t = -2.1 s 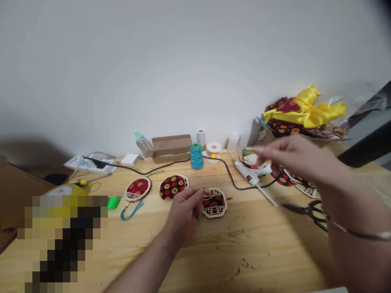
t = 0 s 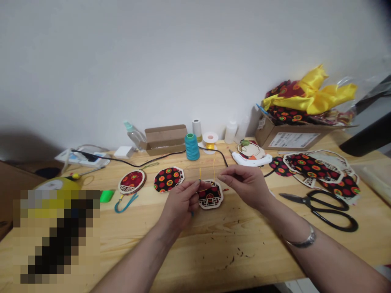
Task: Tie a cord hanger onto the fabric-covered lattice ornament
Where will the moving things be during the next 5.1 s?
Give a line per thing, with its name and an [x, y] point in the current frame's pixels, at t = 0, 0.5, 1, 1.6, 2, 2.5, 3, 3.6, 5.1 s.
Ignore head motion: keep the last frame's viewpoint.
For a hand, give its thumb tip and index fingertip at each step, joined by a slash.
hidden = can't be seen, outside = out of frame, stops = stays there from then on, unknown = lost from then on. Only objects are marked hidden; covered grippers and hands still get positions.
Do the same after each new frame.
yellow cord: [200, 177] [209, 183] [199, 175] [205, 179] [203, 178] [204, 179] [204, 178] [208, 181] [211, 181]
teal thread tassel: [192, 213] [196, 214] [193, 211] [194, 214] [194, 213] [193, 213] [193, 213] hidden [207, 189]
left hand: [203, 181]/[207, 186] [208, 188]/[212, 193] [200, 181]/[205, 186] [204, 184]/[209, 188] [203, 183]/[208, 189] [205, 185]/[208, 190] [204, 184]/[209, 190] [210, 187]/[212, 195] [207, 185]/[212, 194]
right hand: [220, 177]/[219, 177] [217, 183]/[213, 184] [223, 171]/[221, 173] [213, 186]/[211, 187] [220, 176]/[219, 179] [209, 190]/[201, 187] [214, 185]/[214, 187] [213, 194]/[211, 198] [211, 189]/[209, 188]

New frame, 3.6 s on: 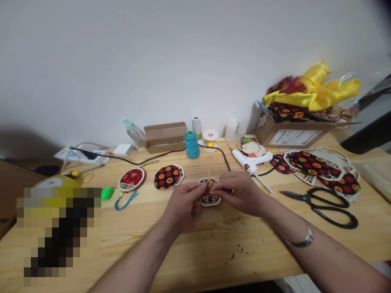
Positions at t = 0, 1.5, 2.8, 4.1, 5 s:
right hand: [213, 192]/[211, 196] [211, 187]/[209, 185] [209, 183]/[210, 189] [211, 195]/[207, 200] [213, 183]/[212, 191]

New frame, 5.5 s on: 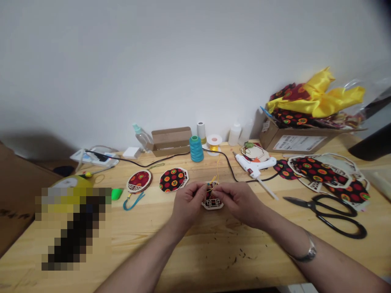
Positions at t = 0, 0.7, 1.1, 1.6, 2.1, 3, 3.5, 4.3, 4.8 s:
yellow cord: [213, 181] [214, 185] [217, 188] [222, 189] [213, 180] [216, 192] [216, 180] stops
teal thread tassel: hidden hidden hidden [216, 194] hidden hidden [211, 186] hidden hidden
left hand: [209, 186]/[211, 193] [209, 188]/[212, 194] [214, 192]/[219, 195] [214, 193]/[216, 200] [208, 186]/[210, 193] [220, 199]/[224, 208] [210, 186]/[211, 196] stops
right hand: [214, 193]/[215, 203] [214, 197]/[221, 208] [219, 196]/[216, 197] [219, 185]/[218, 191] [215, 195]/[213, 201] [222, 190]/[217, 193] [214, 187]/[210, 191] stops

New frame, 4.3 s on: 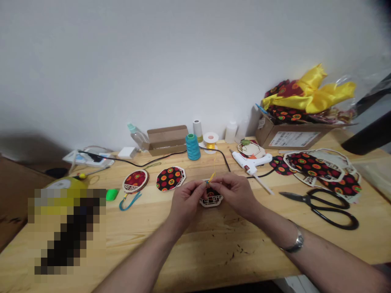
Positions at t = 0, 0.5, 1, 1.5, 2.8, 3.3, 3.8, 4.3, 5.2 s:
right hand: [212, 183]/[208, 186] [212, 185]/[208, 186] [210, 185]/[207, 187] [210, 181]/[209, 188] [209, 183]/[206, 187] [211, 191]/[206, 191] [212, 195]/[207, 193] [211, 196]/[208, 193] [210, 191]/[208, 197]

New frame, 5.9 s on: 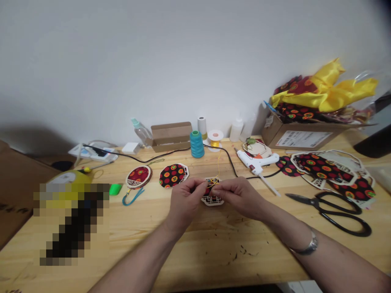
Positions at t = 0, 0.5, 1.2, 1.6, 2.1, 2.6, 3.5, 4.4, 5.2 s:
yellow cord: [214, 181] [216, 184] [215, 178] [215, 179] [210, 175] [214, 177] [214, 173] [209, 180] [213, 177]
left hand: [208, 182]/[210, 186] [214, 188]/[218, 190] [210, 182]/[211, 186] [210, 182]/[210, 186] [206, 178]/[210, 182] [209, 180]/[209, 185] [211, 181]/[212, 188] [206, 177]/[208, 180] [211, 182]/[214, 186]
right hand: [213, 192]/[214, 203] [220, 192]/[215, 192] [214, 190]/[214, 196] [214, 192]/[216, 202] [212, 197]/[211, 206] [213, 187]/[212, 173] [216, 188]/[210, 166] [211, 185]/[205, 181] [212, 189]/[208, 184]

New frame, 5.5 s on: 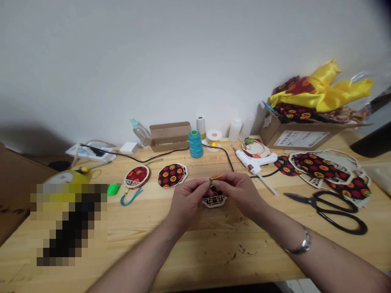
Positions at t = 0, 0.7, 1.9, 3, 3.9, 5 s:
left hand: [211, 182]/[214, 187] [209, 182]/[211, 173] [213, 185]/[213, 191] [210, 184]/[213, 185] [207, 180]/[208, 183] [213, 189]/[218, 188]
right hand: [213, 183]/[210, 183] [214, 180]/[215, 185] [213, 183]/[214, 186] [216, 194]/[211, 192] [214, 186]/[209, 192] [221, 190]/[214, 190]

